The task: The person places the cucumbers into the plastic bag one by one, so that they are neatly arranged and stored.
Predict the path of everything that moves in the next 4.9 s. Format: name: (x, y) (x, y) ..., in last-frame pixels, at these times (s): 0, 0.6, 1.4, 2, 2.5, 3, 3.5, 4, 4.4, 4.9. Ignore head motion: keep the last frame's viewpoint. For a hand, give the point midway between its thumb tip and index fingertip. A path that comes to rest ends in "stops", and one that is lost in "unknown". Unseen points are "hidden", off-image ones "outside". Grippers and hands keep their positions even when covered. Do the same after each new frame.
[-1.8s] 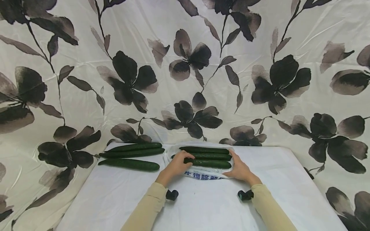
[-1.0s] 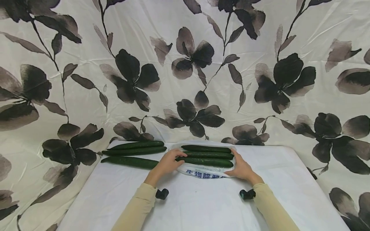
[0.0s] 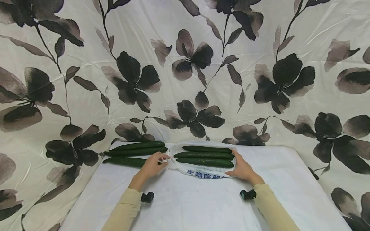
left hand: (164, 160) (156, 158) (142, 157) (133, 159) (131, 161) (131, 166) (131, 168) (133, 168) stops

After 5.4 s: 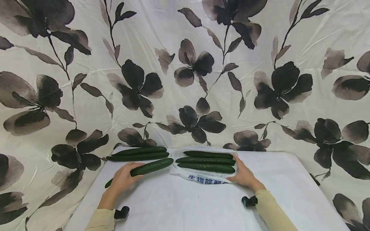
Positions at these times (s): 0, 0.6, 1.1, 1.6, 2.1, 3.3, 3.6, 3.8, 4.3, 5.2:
dark green cucumber: (138, 171) (142, 169) (150, 167) (158, 164) (164, 162) (174, 159) (177, 158) (181, 157) (188, 156) (196, 156)
left hand: (140, 169) (144, 167) (151, 164) (157, 162) (163, 161) (173, 158) (177, 157) (179, 156) (186, 156) (194, 155)

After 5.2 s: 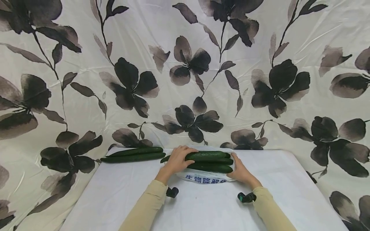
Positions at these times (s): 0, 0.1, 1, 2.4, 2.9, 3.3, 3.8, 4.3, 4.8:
dark green cucumber: (193, 157) (194, 156) (199, 156) (201, 154) stops
left hand: (191, 155) (192, 155) (197, 155) (200, 152) (200, 152) (200, 152) (198, 151) (194, 150) (186, 150)

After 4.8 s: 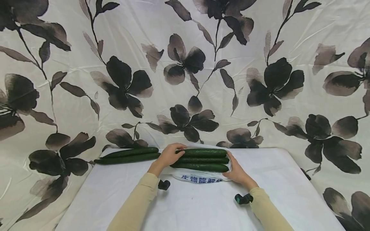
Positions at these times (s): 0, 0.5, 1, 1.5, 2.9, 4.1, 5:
long dark green cucumber: (128, 159) (128, 159) (128, 159) (128, 159) (128, 158) (121, 162) (124, 162)
left hand: (181, 150) (173, 149) (163, 150) (148, 152) (128, 156) (126, 158) (129, 158)

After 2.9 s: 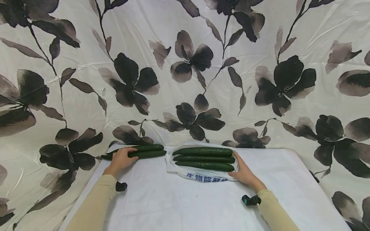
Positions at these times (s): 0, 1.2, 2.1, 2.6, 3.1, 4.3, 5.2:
long dark green cucumber: (134, 155) (127, 159) (130, 158) (135, 159) (143, 159) (161, 156) (172, 155)
left hand: (134, 153) (132, 155) (135, 155) (140, 156) (147, 156) (163, 154) (173, 154)

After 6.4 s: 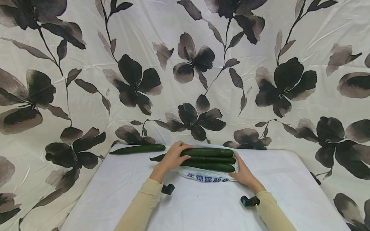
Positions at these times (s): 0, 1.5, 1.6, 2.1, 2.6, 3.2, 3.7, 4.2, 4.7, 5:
long dark green cucumber: (186, 153) (200, 155) (201, 155) (204, 156) (205, 157) stops
left hand: (187, 151) (201, 154) (202, 154) (206, 156) (206, 156) (204, 158) (204, 159) (203, 158) (201, 157) (195, 154)

